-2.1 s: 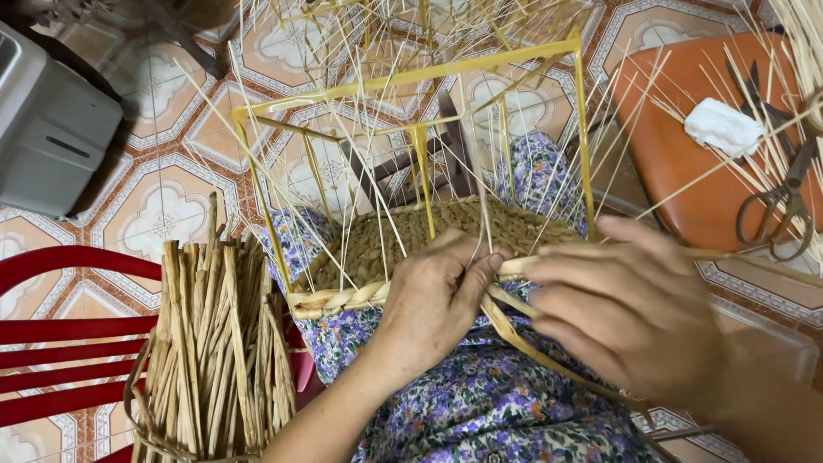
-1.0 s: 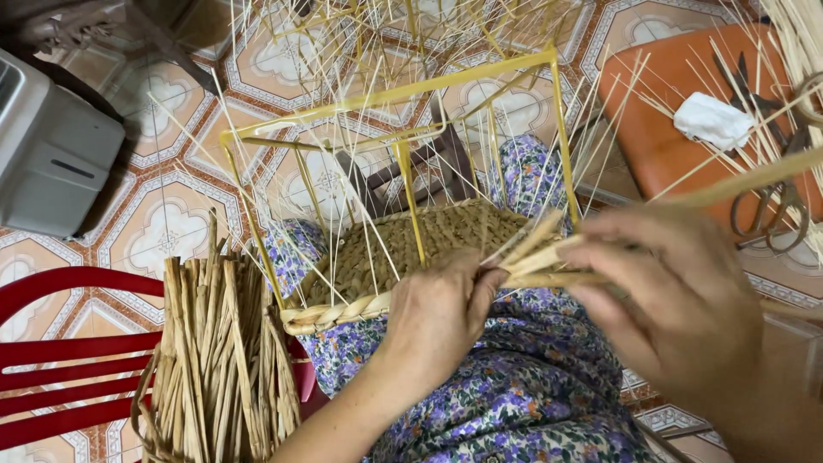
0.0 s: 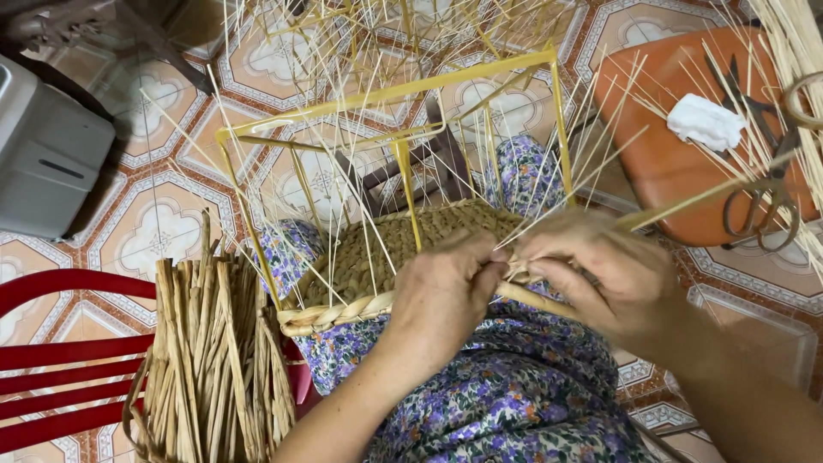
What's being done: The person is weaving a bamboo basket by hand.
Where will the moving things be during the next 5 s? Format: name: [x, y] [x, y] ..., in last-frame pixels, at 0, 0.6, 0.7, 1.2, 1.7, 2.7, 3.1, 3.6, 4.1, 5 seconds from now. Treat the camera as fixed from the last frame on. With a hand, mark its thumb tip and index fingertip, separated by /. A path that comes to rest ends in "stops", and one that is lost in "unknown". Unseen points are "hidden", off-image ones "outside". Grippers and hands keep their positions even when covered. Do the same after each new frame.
long tan weaving strand: [656, 215] [692, 253] [704, 252] [722, 233] [643, 137] [656, 136] [653, 124] [708, 187] [724, 252] [748, 223]
shorter tan weaving strand: [547, 305] [549, 308] [549, 304] [548, 275] [519, 304] [534, 355] [587, 384] [582, 313] [576, 315] [561, 264]
left hand: [497, 260]/[496, 271] [515, 276]/[506, 263] [508, 267]/[503, 264] [507, 270]/[505, 243] [497, 262]/[497, 260] [504, 263]/[501, 257] [509, 259]/[503, 253] [516, 262]/[519, 258] [517, 252]/[518, 250] [531, 261]/[524, 259]
right hand: [527, 272]/[530, 246] [536, 278]/[543, 257] [552, 288]/[550, 263] [588, 288]/[573, 260] [540, 325]/[529, 296] [513, 309]/[498, 292] [588, 333]/[589, 326] [574, 213]/[540, 226] [566, 279]/[566, 259] [577, 293]/[574, 266]

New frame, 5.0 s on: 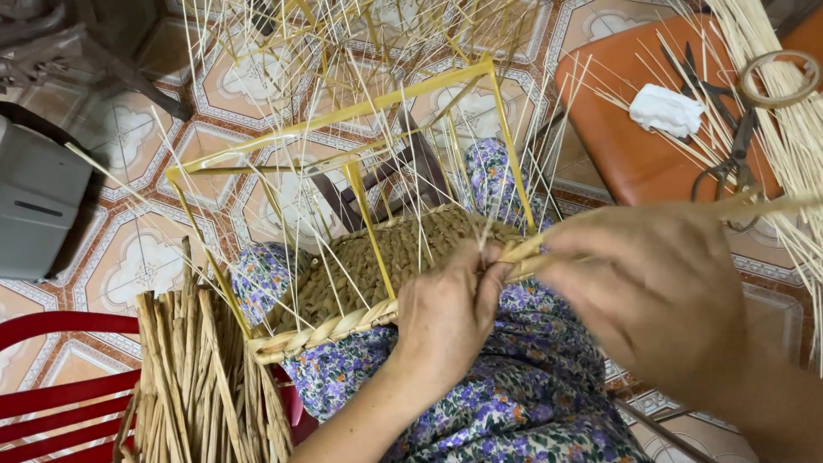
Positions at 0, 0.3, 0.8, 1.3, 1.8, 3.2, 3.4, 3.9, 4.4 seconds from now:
long tan weaving strand: [707, 213] [646, 160] [620, 126] [521, 271] [522, 270] [566, 276] [576, 286] stops
shorter tan weaving strand: [534, 266] [684, 237] [578, 353] [569, 367] [570, 363] [489, 124] [483, 134] [607, 229] [500, 255]
left hand: [506, 264]/[499, 263] [493, 261]/[483, 253] [492, 256]/[483, 254] [508, 265]/[512, 246] [506, 246]/[493, 253] [506, 254]/[495, 258] [511, 254]/[505, 258] [484, 253]/[476, 234] [538, 253]/[533, 250]
right hand: [550, 294]/[544, 268] [535, 284]/[537, 252] [573, 295]/[560, 265] [503, 240]/[505, 233] [534, 279]/[534, 263] [542, 212]/[522, 189] [528, 213]/[505, 184] [575, 243]/[586, 242] [576, 289]/[571, 241]

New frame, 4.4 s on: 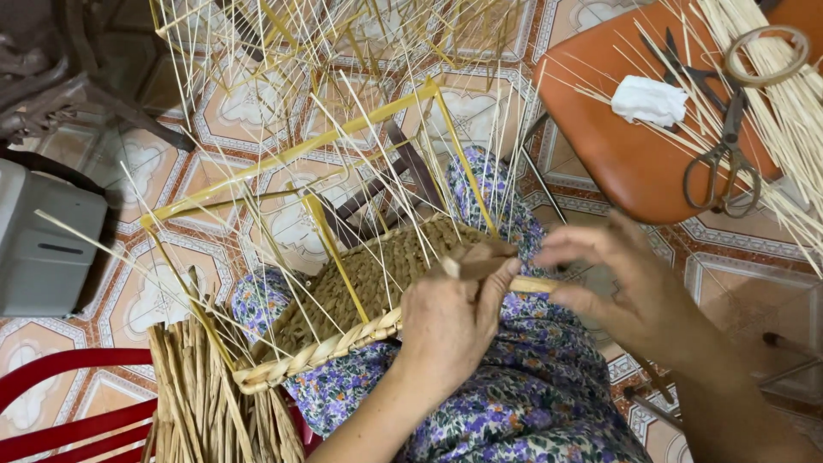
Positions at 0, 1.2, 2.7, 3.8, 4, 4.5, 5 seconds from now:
woven basket with yellow frame: [343, 262] [347, 261] [367, 251] [374, 253] [372, 249] [361, 244] [362, 244]
long tan weaving strand: [553, 287] [515, 165] [374, 361] [408, 365] [393, 350] [465, 353] [465, 378]
shorter tan weaving strand: [476, 266] [446, 287] [613, 210] [606, 241] [599, 273] [435, 193] [490, 229]
left hand: [512, 262]/[510, 257] [474, 245]/[471, 216] [280, 379]/[261, 368] [273, 340]/[230, 318] [279, 362]/[255, 345] [463, 261]/[471, 233] [493, 266]/[488, 236]
right hand: [556, 294]/[548, 245] [520, 264]/[500, 229] [533, 245]/[519, 233] [528, 243]/[514, 210] [528, 238]/[514, 220] [502, 232]/[497, 216] [500, 226]/[488, 220]

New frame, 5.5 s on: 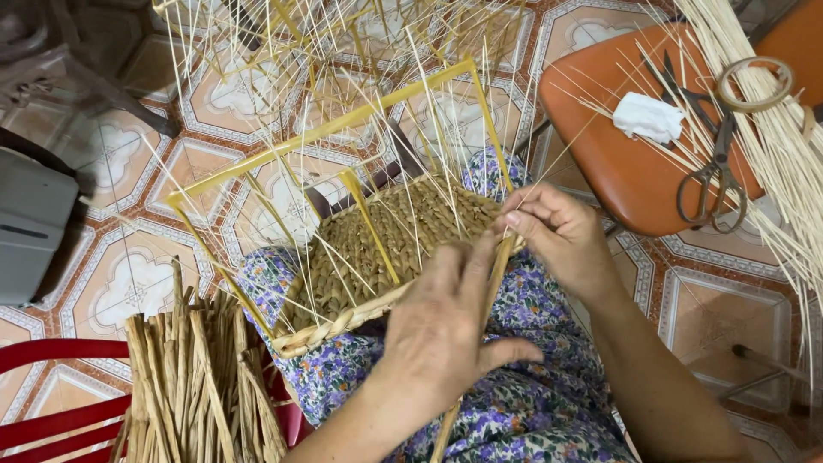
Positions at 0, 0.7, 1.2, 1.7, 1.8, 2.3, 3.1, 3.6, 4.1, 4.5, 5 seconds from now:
long tan weaving strand: [486, 309] [331, 179] [491, 117] [345, 272] [331, 292] [323, 347] [402, 314] [426, 378] [418, 359] [412, 359] [394, 300]
shorter tan weaving strand: [495, 247] [472, 262] [488, 260] [468, 289] [460, 301] [483, 257] [448, 211] [454, 244] [430, 274] [414, 286] [431, 286]
left hand: [490, 300]/[470, 250] [441, 253]/[468, 247] [484, 235]/[488, 231] [452, 266]/[446, 228] [434, 268]/[432, 254] [441, 291]/[451, 254] [427, 240]/[433, 199] [461, 283]/[475, 272] [407, 285]/[412, 278] [407, 319]/[398, 285] [410, 309]/[421, 295]
right hand: [511, 216]/[503, 208] [497, 237]/[491, 225] [510, 228]/[502, 219] [492, 245]/[477, 228] [496, 236]/[486, 225] [518, 210]/[508, 206] [479, 238]/[470, 225] [476, 236]/[466, 229] [470, 240]/[464, 238] [472, 236]/[465, 232] [460, 269]/[448, 251]

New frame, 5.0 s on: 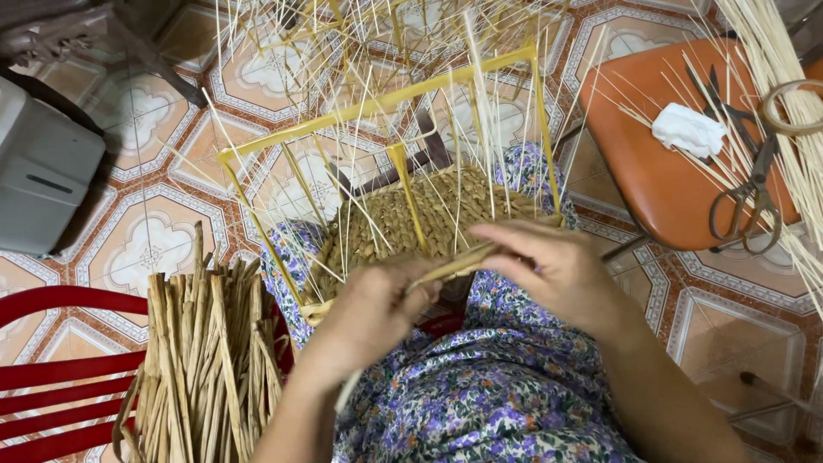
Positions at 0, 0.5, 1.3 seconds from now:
long tan weaving strand: [418, 280] [405, 197] [359, 282]
shorter tan weaving strand: [457, 270] [463, 268] [459, 300]
left hand: [434, 291]/[444, 279] [448, 261]/[464, 256] [445, 268]/[433, 240]

